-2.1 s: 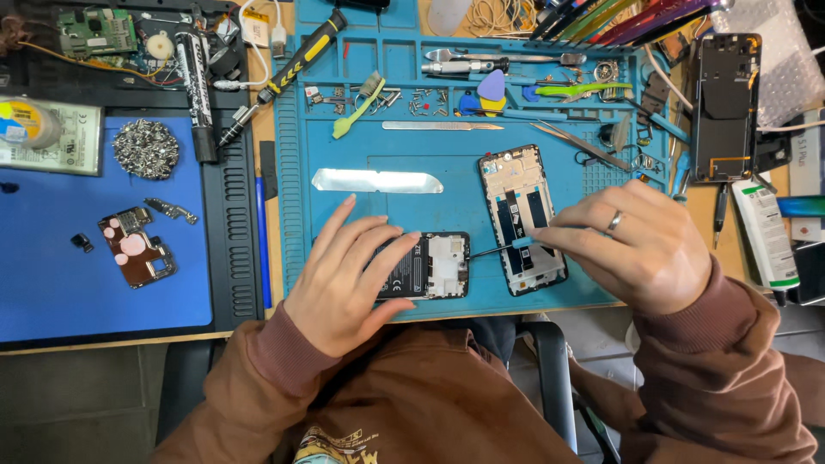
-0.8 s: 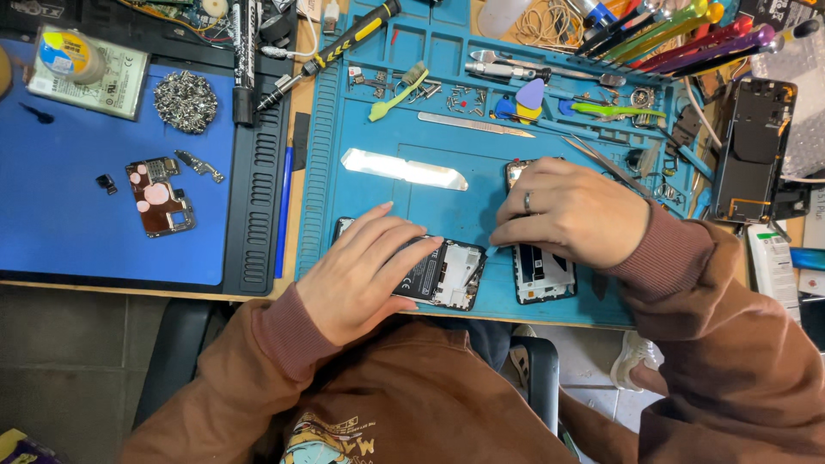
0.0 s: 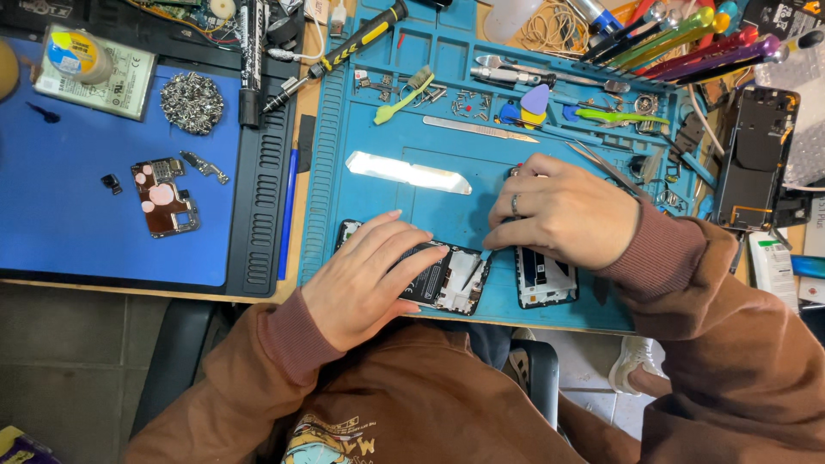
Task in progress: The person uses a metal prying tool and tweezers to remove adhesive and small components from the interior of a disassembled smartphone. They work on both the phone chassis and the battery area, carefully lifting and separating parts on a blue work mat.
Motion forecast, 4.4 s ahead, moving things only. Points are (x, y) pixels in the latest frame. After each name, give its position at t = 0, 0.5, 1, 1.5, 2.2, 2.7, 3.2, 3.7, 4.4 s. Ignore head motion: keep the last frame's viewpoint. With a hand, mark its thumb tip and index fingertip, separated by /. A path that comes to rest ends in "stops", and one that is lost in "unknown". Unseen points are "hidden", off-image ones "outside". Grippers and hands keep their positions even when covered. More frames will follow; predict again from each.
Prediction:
blue-handled precision pry tool: (486, 254) (482, 255) (490, 255) (485, 254) (486, 251) (563, 219) (602, 192) (596, 196) (595, 200)
right hand: (500, 233)/(486, 243) (499, 229)/(483, 240) (504, 234)/(492, 243) (502, 229)/(486, 240) (501, 232)/(489, 239) (580, 215)/(571, 205) (612, 194)/(612, 187) (607, 199)/(604, 189) (614, 203)/(609, 195)

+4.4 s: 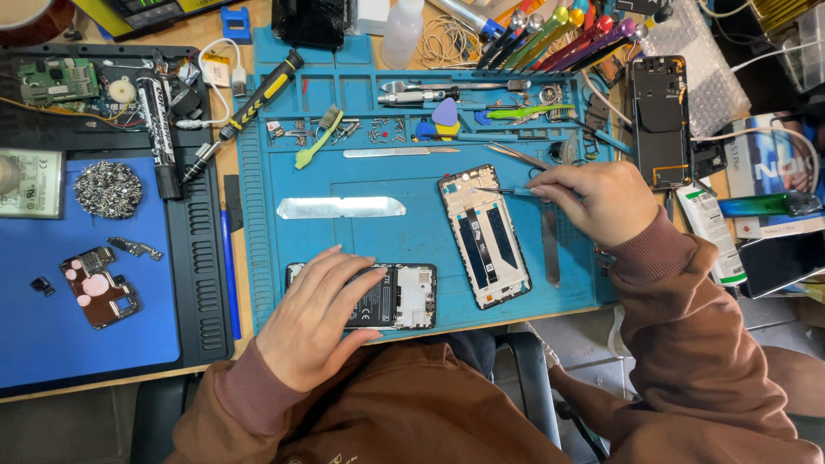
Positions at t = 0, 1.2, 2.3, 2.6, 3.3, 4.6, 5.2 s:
blue-handled precision pry tool: (522, 192) (522, 191) (520, 185) (523, 190) (527, 215) (434, 272) (434, 271)
right hand: (539, 191)/(533, 185) (533, 199)/(536, 189) (530, 187)/(535, 180) (533, 194)/(538, 185) (540, 221)/(547, 210) (453, 242)/(441, 255) (453, 242)/(440, 255)

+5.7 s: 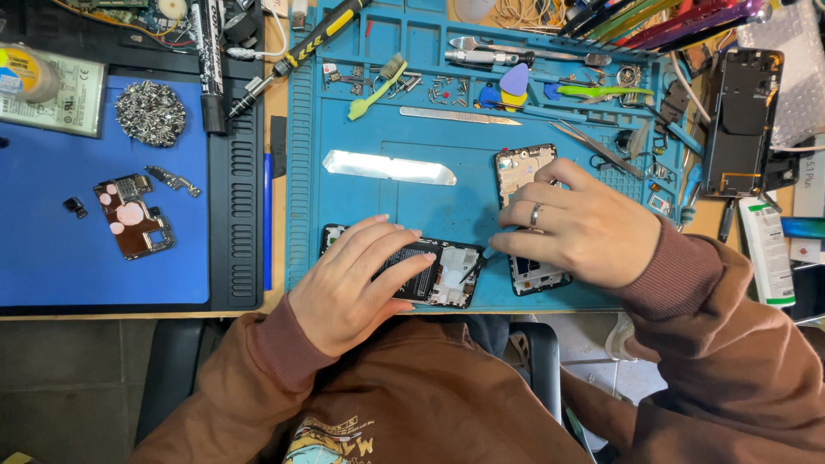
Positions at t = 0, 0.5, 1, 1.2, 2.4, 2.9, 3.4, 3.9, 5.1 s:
blue-handled precision pry tool: (487, 253) (485, 254) (480, 252) (480, 252) (487, 249) (490, 245) (600, 178) (583, 176) (578, 185)
right hand: (516, 227)/(495, 238) (512, 228)/(490, 239) (505, 230)/(485, 238) (506, 228)/(485, 237) (516, 226)/(494, 235) (521, 224)/(499, 229) (617, 180)/(612, 166) (602, 179)/(595, 169) (592, 197)/(586, 185)

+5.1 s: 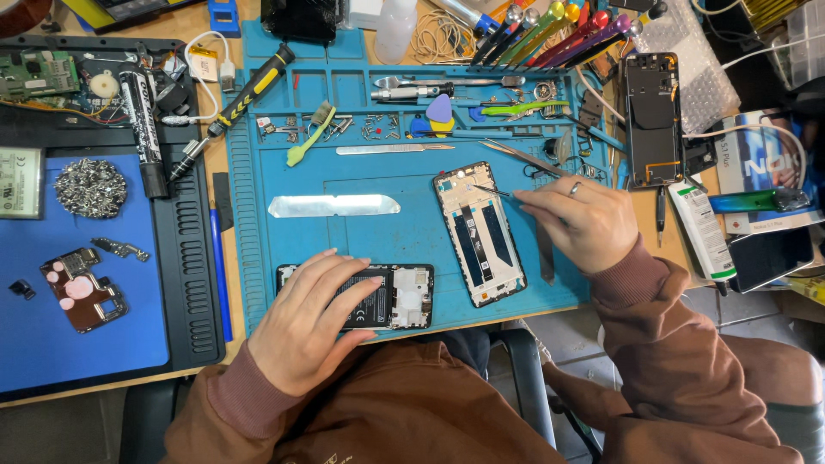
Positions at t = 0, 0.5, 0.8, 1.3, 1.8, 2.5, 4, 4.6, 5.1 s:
blue-handled precision pry tool: (512, 196) (513, 197) (517, 191) (530, 194) (563, 210) (559, 222) (515, 217) stops
flat metal scalpel: (394, 148) (394, 148) (394, 148) (394, 148) (394, 148) (407, 143) (435, 198) (452, 203) (451, 203)
left hand: (377, 326)/(376, 281) (377, 326)/(374, 280) (376, 327)/(375, 281) (379, 327)/(376, 272) (385, 201)/(379, 196) (377, 165)/(377, 158) (403, 218)/(422, 199) (419, 225)/(444, 204) (420, 223)/(443, 201)
right hand: (527, 204)/(518, 194) (531, 199)/(521, 198) (530, 196)/(524, 189) (538, 201)/(534, 192) (566, 220)/(567, 208) (557, 229)/(558, 217) (535, 226)/(521, 220) stops

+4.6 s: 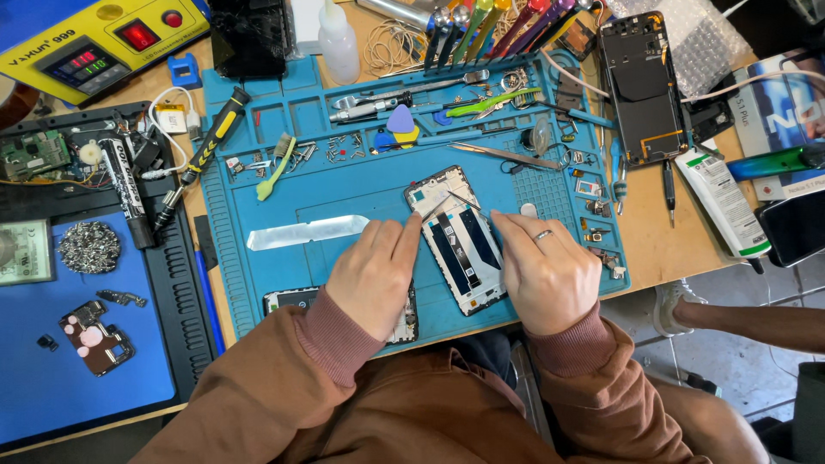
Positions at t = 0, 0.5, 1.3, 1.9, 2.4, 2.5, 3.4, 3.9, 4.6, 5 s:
blue-handled precision pry tool: (489, 217) (488, 216) (487, 215) (487, 216) (498, 215) (499, 215) (497, 216) (496, 217) (472, 223) (469, 224)
flat metal scalpel: (424, 217) (422, 217) (421, 216) (420, 215) (396, 213) (398, 213) (400, 215) (400, 213) (396, 218) (397, 220)
left hand: (395, 242)/(417, 218) (395, 241)/(414, 216) (394, 243)/(413, 217) (393, 242)/(412, 217) (374, 217)/(391, 207) (375, 217)/(392, 209) (378, 226)/(396, 217) (375, 229)/(394, 221) (379, 225)/(391, 217) (381, 226)/(392, 219)
right hand: (512, 227)/(495, 221) (515, 228)/(497, 221) (516, 228)/(497, 223) (518, 227)/(496, 223) (523, 223)/(508, 221) (524, 223)/(509, 221) (522, 226)/(507, 222) (520, 227)/(506, 222) (502, 242)/(482, 232) (495, 249)/(476, 231)

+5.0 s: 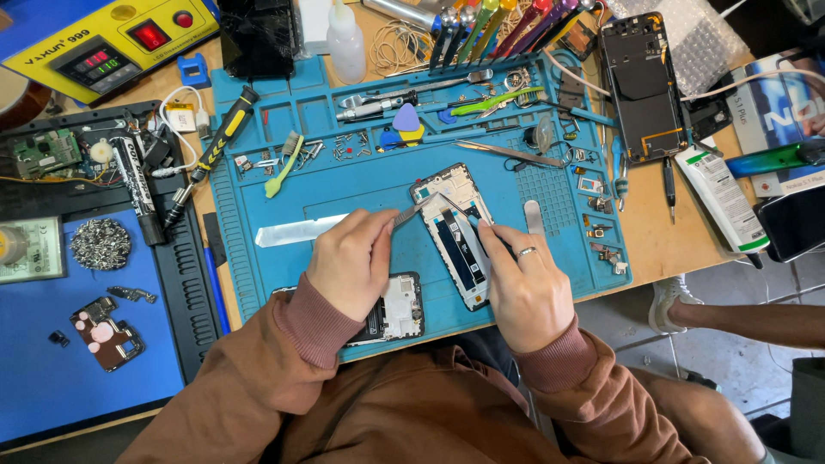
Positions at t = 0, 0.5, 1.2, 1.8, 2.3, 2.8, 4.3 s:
blue-handled precision pry tool: (473, 220) (474, 223) (482, 222) (484, 223) (487, 221) (486, 221) (525, 243)
flat metal scalpel: (402, 217) (403, 217) (405, 217) (405, 217) (403, 219) (405, 223) (341, 229)
left hand: (386, 223)/(397, 216) (387, 224)/(397, 217) (387, 224)/(399, 218) (385, 226)/(397, 218) (384, 228)/(394, 220) (392, 228)/(405, 220) (314, 235)/(337, 226)
right hand: (499, 245)/(480, 227) (496, 247)/(480, 226) (507, 242)/(493, 227) (516, 244)/(497, 229) (529, 235)/(502, 224) (528, 239)/(499, 227) (539, 254)/(532, 235)

